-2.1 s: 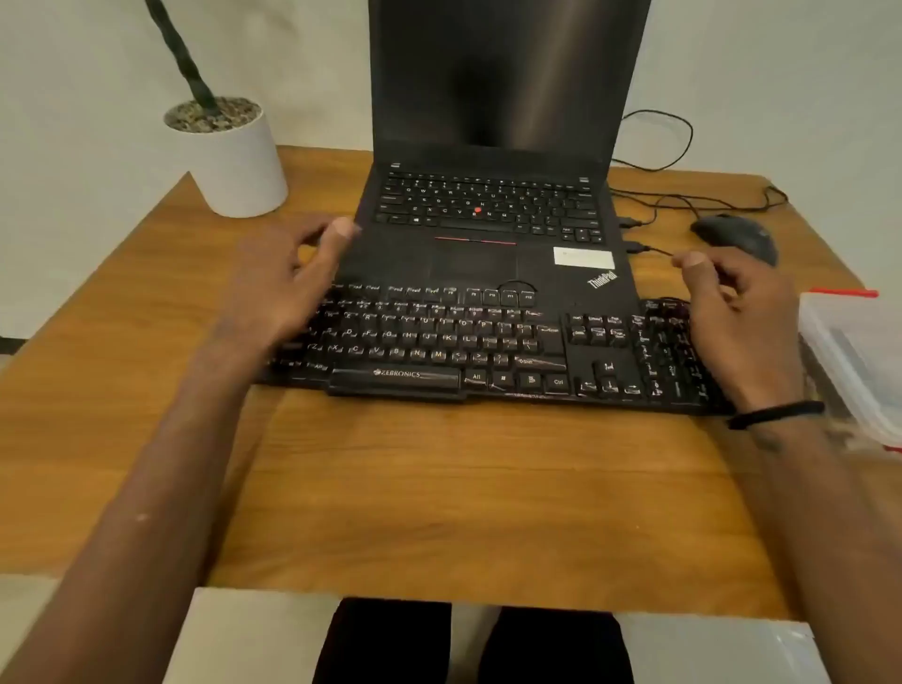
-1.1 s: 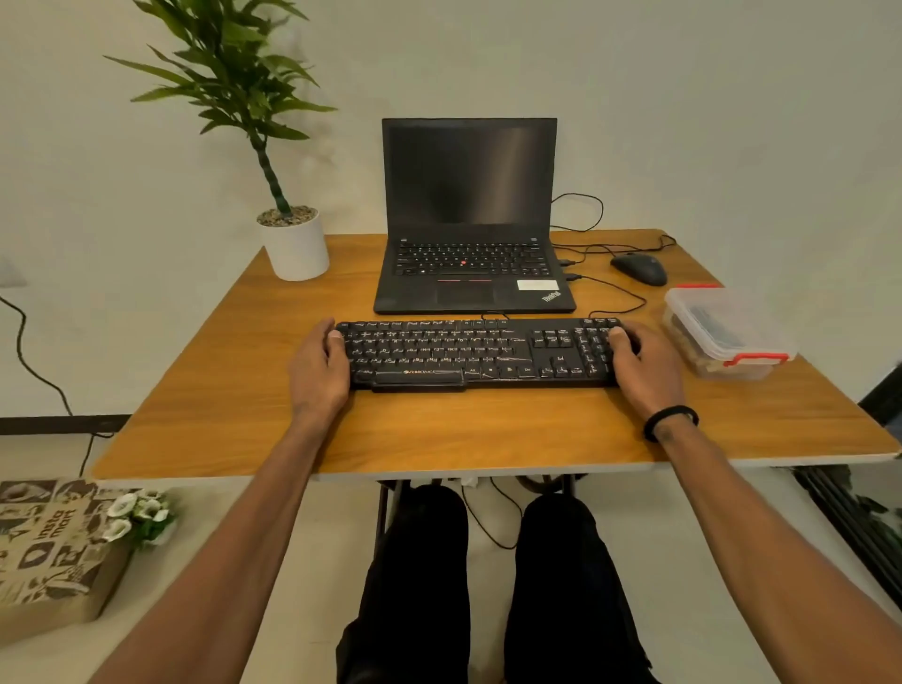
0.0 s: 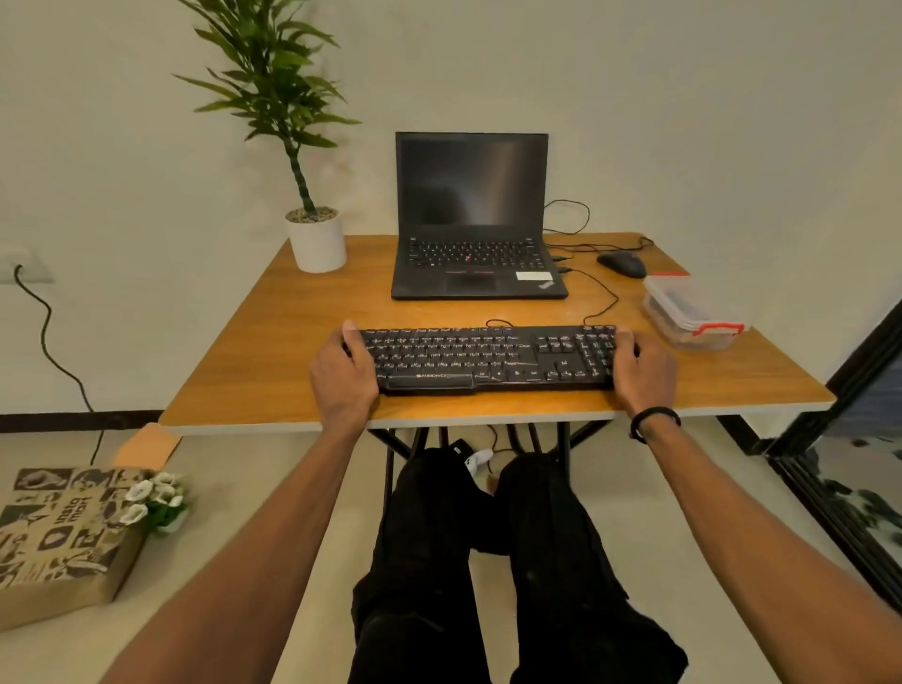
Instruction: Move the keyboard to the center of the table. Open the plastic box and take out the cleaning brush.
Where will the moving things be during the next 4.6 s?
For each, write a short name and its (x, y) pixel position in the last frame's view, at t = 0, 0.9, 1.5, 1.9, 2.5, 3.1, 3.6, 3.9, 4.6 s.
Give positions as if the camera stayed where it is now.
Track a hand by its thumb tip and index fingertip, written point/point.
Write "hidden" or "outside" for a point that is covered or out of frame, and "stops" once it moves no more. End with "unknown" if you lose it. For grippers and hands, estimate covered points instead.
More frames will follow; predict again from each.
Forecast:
clear plastic box with red latches: (691, 320) (691, 320) (694, 320) (685, 339) (685, 340) (689, 338) stops
clear plastic lid: (695, 303) (695, 303) (697, 311) (688, 335) (686, 339) (688, 336) (700, 315) (682, 250) (653, 265)
left hand: (346, 324)/(361, 356) (403, 295)/(402, 282) (690, 261)/(675, 270) (684, 279)/(662, 297) (672, 283)/(662, 299) (670, 279)/(650, 303) (679, 256)/(666, 276) (647, 203)/(644, 219) (619, 244)/(624, 251)
right hand: (624, 327)/(611, 347) (646, 324)/(624, 341) (709, 303)/(748, 310) (724, 327)/(755, 329) (727, 338)/(758, 337) (722, 345)/(753, 345) (735, 325)/(767, 321) (744, 245)/(762, 241) (709, 258)/(697, 262)

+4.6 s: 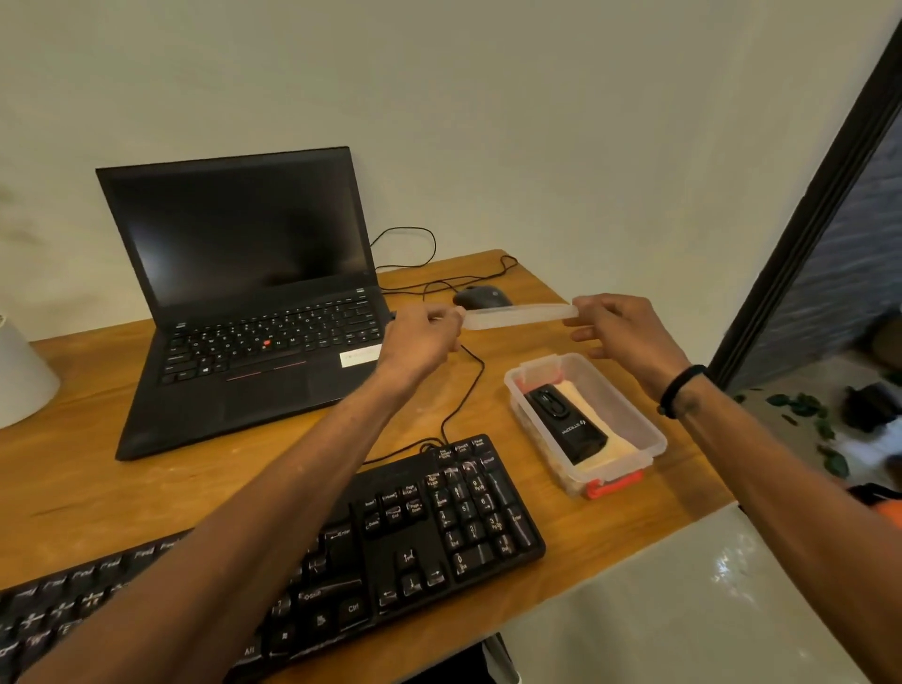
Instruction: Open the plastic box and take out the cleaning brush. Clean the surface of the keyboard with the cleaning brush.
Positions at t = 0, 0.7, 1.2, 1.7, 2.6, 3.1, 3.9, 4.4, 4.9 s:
clear plastic lid: (517, 315) (530, 350) (493, 362) stops
black cleaning brush: (565, 422) (565, 422) (561, 418) (562, 401) (252, 614) (310, 607) (443, 467) (511, 387) (482, 371)
left hand: (462, 304)/(471, 315) (494, 354)/(482, 346) (503, 376)/(502, 375) (425, 414)/(430, 408) (164, 659)/(191, 580) (253, 655)/(260, 576) outside/(61, 612) (425, 625)/(394, 557) (378, 628)/(350, 544)
right hand: (583, 301)/(570, 303) (585, 326)/(593, 317) (539, 417)/(563, 379) (542, 423)/(570, 402) (216, 669)/(202, 597) (262, 651)/(278, 591) (413, 501)/(455, 416) (490, 397)/(513, 332) (462, 377)/(480, 312)

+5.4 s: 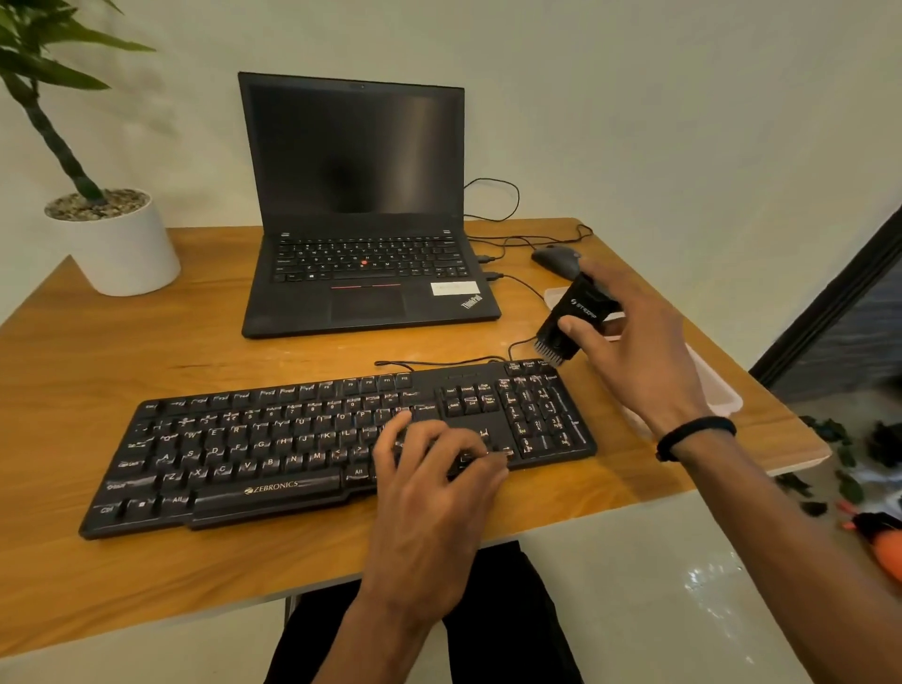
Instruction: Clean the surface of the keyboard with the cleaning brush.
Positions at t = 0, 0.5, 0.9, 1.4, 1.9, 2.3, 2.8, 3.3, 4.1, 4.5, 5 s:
black cleaning brush: (575, 319) (517, 327) (560, 313) (552, 317) (543, 319) (567, 331) (571, 331) (583, 362) (578, 387) (562, 376) (565, 360)
left hand: (505, 486)/(504, 465) (502, 492)/(499, 470) (502, 496)/(498, 477) stops
right hand: (566, 319)/(587, 259) (506, 330)/(518, 264) (545, 324)/(560, 260) (538, 327)/(551, 262) (532, 315)/(559, 253) (554, 335)/(573, 271) (554, 329)/(573, 269) (560, 357)/(566, 299) (558, 387)/(557, 321) (543, 371)/(543, 308) (538, 354)/(541, 299)

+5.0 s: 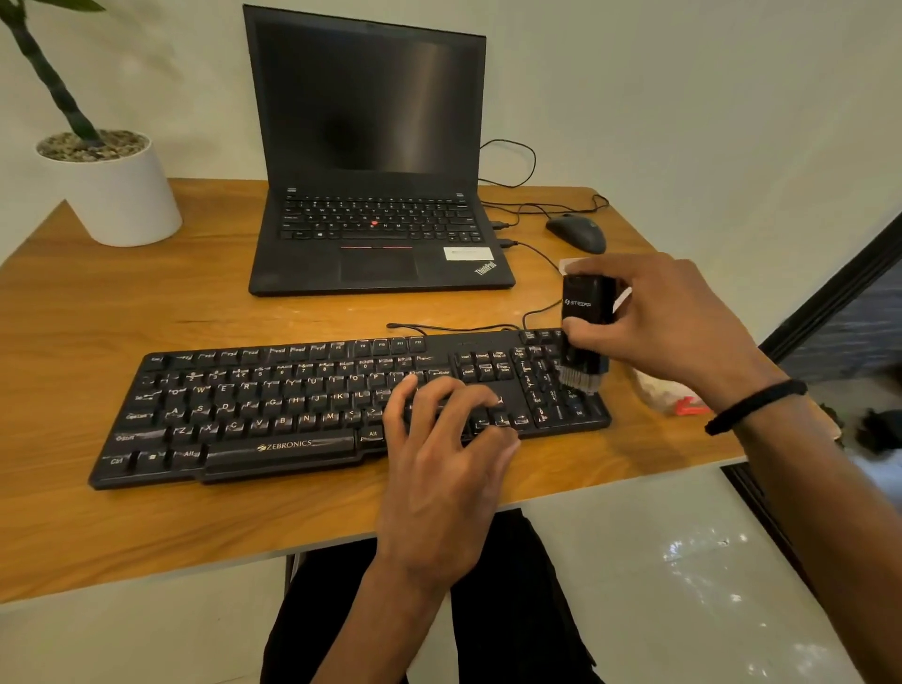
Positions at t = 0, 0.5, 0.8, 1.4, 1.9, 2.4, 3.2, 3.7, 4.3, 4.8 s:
black cleaning brush: (586, 329) (573, 347) (561, 316) (583, 365) (590, 354) (561, 371) (565, 377) (538, 317) (554, 293) (537, 309)
left hand: (514, 455)/(509, 444) (515, 456)/(510, 445) (515, 455)/(511, 445) (515, 456)/(508, 444) (515, 455)/(508, 445) (516, 454)/(508, 443) (517, 455)/(509, 447) (517, 458)/(510, 445) (518, 459)/(511, 446) (503, 454)/(491, 430)
right hand: (560, 321)/(564, 265) (550, 333)/(552, 284) (543, 306)/(558, 248) (553, 350)/(559, 291) (569, 349)/(577, 284) (547, 368)/(552, 294) (578, 396)/(549, 360) (534, 336)/(526, 296) (538, 296)/(561, 256) (514, 293)/(544, 284)

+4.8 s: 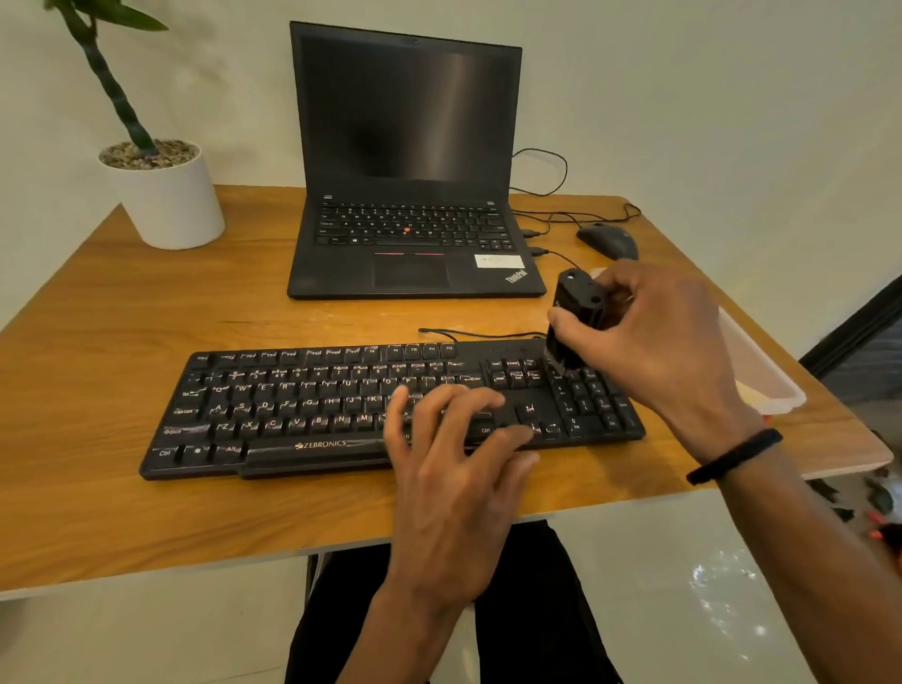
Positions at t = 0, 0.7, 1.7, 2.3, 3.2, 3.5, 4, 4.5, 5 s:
black cleaning brush: (574, 319) (530, 323) (546, 343) (539, 386) (500, 418) (573, 415) (509, 452) (423, 448) (406, 430)
left hand: (535, 464)/(524, 439) (486, 457)/(457, 438) (487, 460)/(452, 454) (486, 459)/(448, 454) (475, 461)/(444, 453) (417, 467)/(382, 443) (421, 459)/(355, 354) (417, 439)/(335, 345) (413, 442)/(294, 339)
right hand: (551, 302)/(581, 294) (510, 308)/(539, 302) (536, 328)/(554, 317) (526, 371)/(550, 365) (480, 427)/(514, 410) (557, 436)/(576, 386) (504, 491)/(502, 430) (421, 487)/(408, 418) (397, 462)/(396, 396)

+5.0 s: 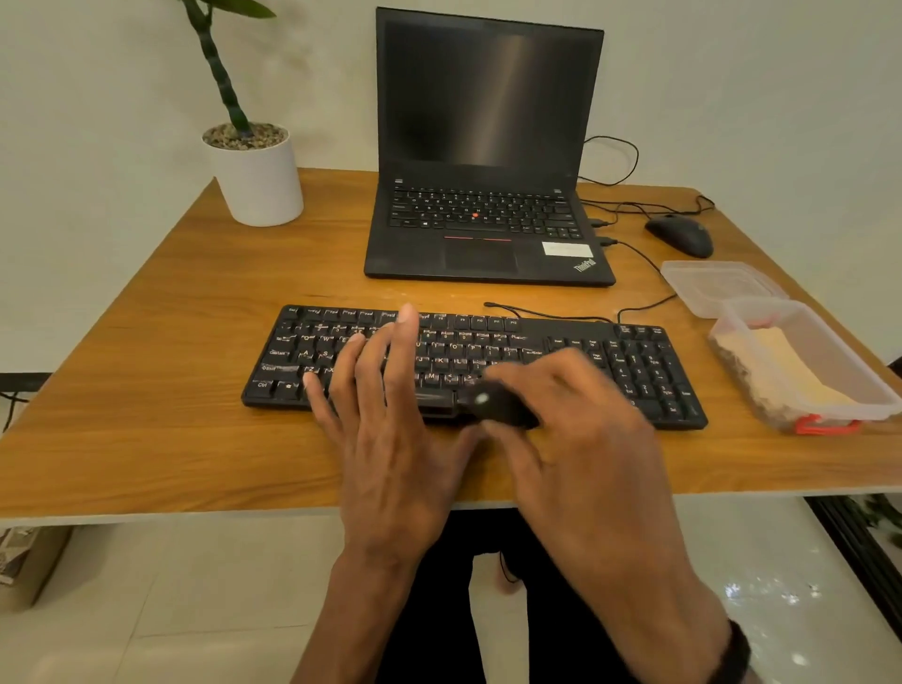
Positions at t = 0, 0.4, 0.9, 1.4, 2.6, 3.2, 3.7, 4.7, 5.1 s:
black cleaning brush: (496, 402) (454, 376) (548, 313) (560, 337) (514, 318) (497, 315) (467, 334) (485, 259) (508, 257)
left hand: (491, 416)/(394, 309) (475, 412)/(388, 305) (510, 427)/(390, 296) (534, 417)/(403, 288) (519, 407)/(447, 339) (525, 406)/(435, 310) (526, 402)/(420, 300) (516, 388)/(363, 284) (392, 399)/(241, 272)
right hand: (485, 431)/(488, 369) (435, 394)/(444, 345) (549, 321)/(553, 288) (569, 334)/(564, 303) (512, 314)/(511, 284) (492, 300)/(498, 279) (457, 307)/(463, 295) (470, 260)/(487, 234) (480, 249)/(517, 248)

